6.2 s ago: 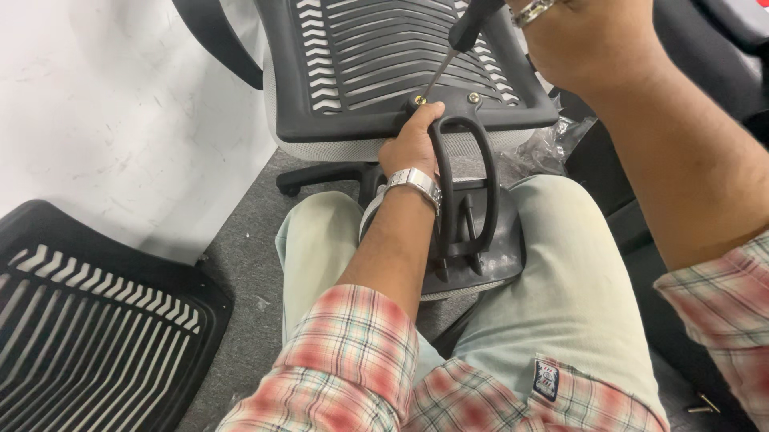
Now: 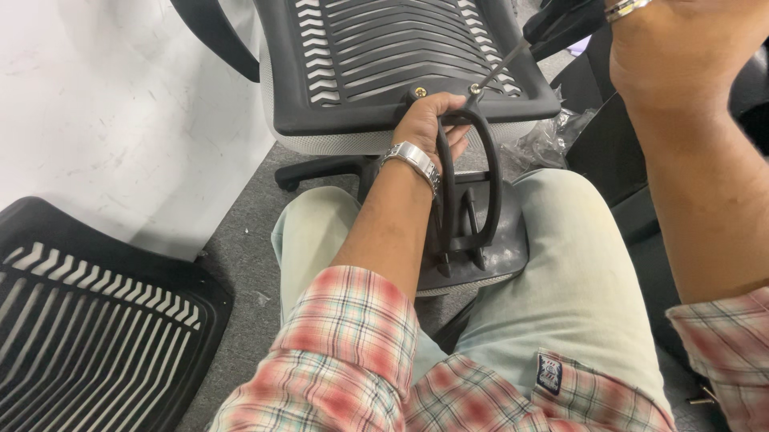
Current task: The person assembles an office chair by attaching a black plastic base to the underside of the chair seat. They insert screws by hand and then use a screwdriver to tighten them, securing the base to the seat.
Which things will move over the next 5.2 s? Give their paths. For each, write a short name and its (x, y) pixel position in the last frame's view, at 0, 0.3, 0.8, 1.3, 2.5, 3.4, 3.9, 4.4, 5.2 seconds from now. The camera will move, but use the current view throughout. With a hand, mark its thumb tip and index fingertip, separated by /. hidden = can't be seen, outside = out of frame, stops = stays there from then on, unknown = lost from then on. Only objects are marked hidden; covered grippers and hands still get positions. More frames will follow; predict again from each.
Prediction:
black-handled screwdriver: (538, 32) (536, 37) (559, 21) (554, 23) outside outside outside outside outside
brass screw: (475, 90) (474, 88) (474, 95) (478, 90) (484, 71) (480, 74) (473, 86) (473, 86) hidden
left hand: (458, 96)/(461, 102) (459, 96)/(461, 100) (458, 111)/(461, 115) (459, 113)/(462, 120) (462, 110)/(464, 117) (460, 104)/(459, 110) (458, 132)/(426, 143) (473, 109)/(458, 108) (471, 88)/(467, 91)
right hand: outside outside outside (567, 1)/outside outside outside (569, 4)/outside outside (559, 10)/outside

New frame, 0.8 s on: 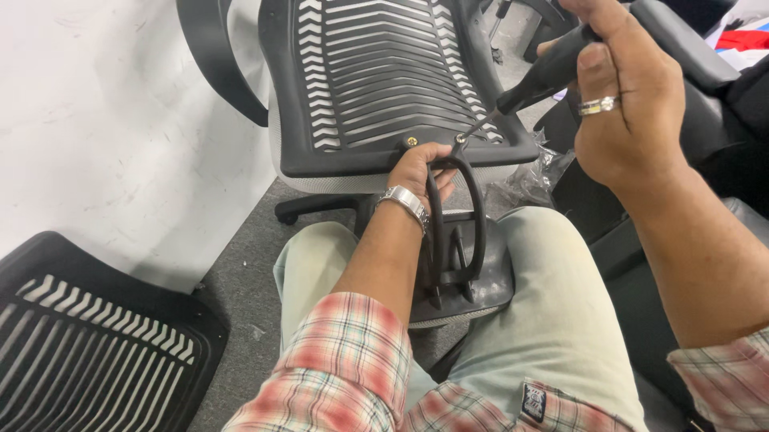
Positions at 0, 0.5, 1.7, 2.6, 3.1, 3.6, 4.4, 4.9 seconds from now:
black-handled screwdriver: (529, 88) (526, 85) (544, 46) (546, 58) (551, 61) (558, 57) (536, 60) (528, 54)
brass screw: (460, 139) (464, 133) (468, 119) (465, 119) (459, 127) (459, 127) hidden hidden
left hand: (446, 146)/(449, 149) (447, 148)/(450, 153) (450, 146)/(452, 151) (448, 141)/(447, 145) (446, 168)/(418, 177) (459, 147)/(446, 146) (458, 127)/(454, 129) (454, 125)/(453, 128)
right hand: (593, 43)/(570, 8) (536, 68)/(579, 27) (590, 15)/outside (538, 59)/(574, 13) (539, 66)/(583, 22) (565, 57)/(604, 11) (531, 68)/(567, 19) (520, 65)/(552, 11)

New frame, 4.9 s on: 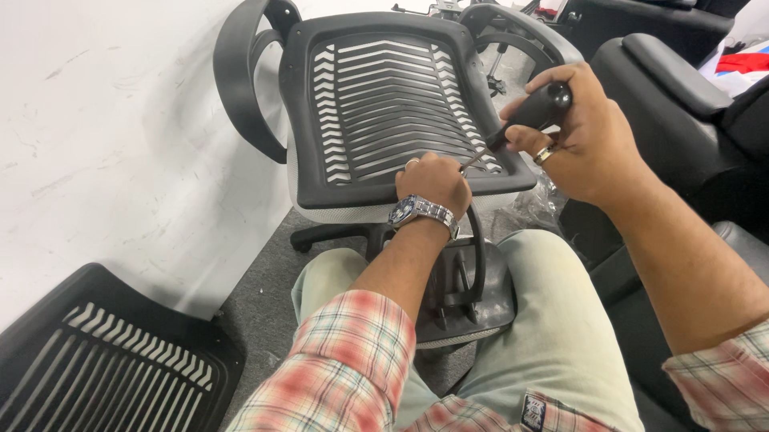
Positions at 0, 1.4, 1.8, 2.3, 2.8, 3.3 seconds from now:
black-handled screwdriver: (519, 124) (496, 113) (492, 119) (494, 115) (486, 118) (506, 113)
left hand: (456, 175)/(455, 177) (480, 161)/(466, 165) (448, 174)/(440, 180) (430, 168)/(429, 191) (434, 178)/(437, 183) (441, 175)/(445, 178)
right hand: (512, 132)/(539, 88) (481, 108)/(505, 79) (494, 115)/(506, 65) (508, 108)/(507, 65) (490, 112)/(505, 77) (508, 82)/(520, 49)

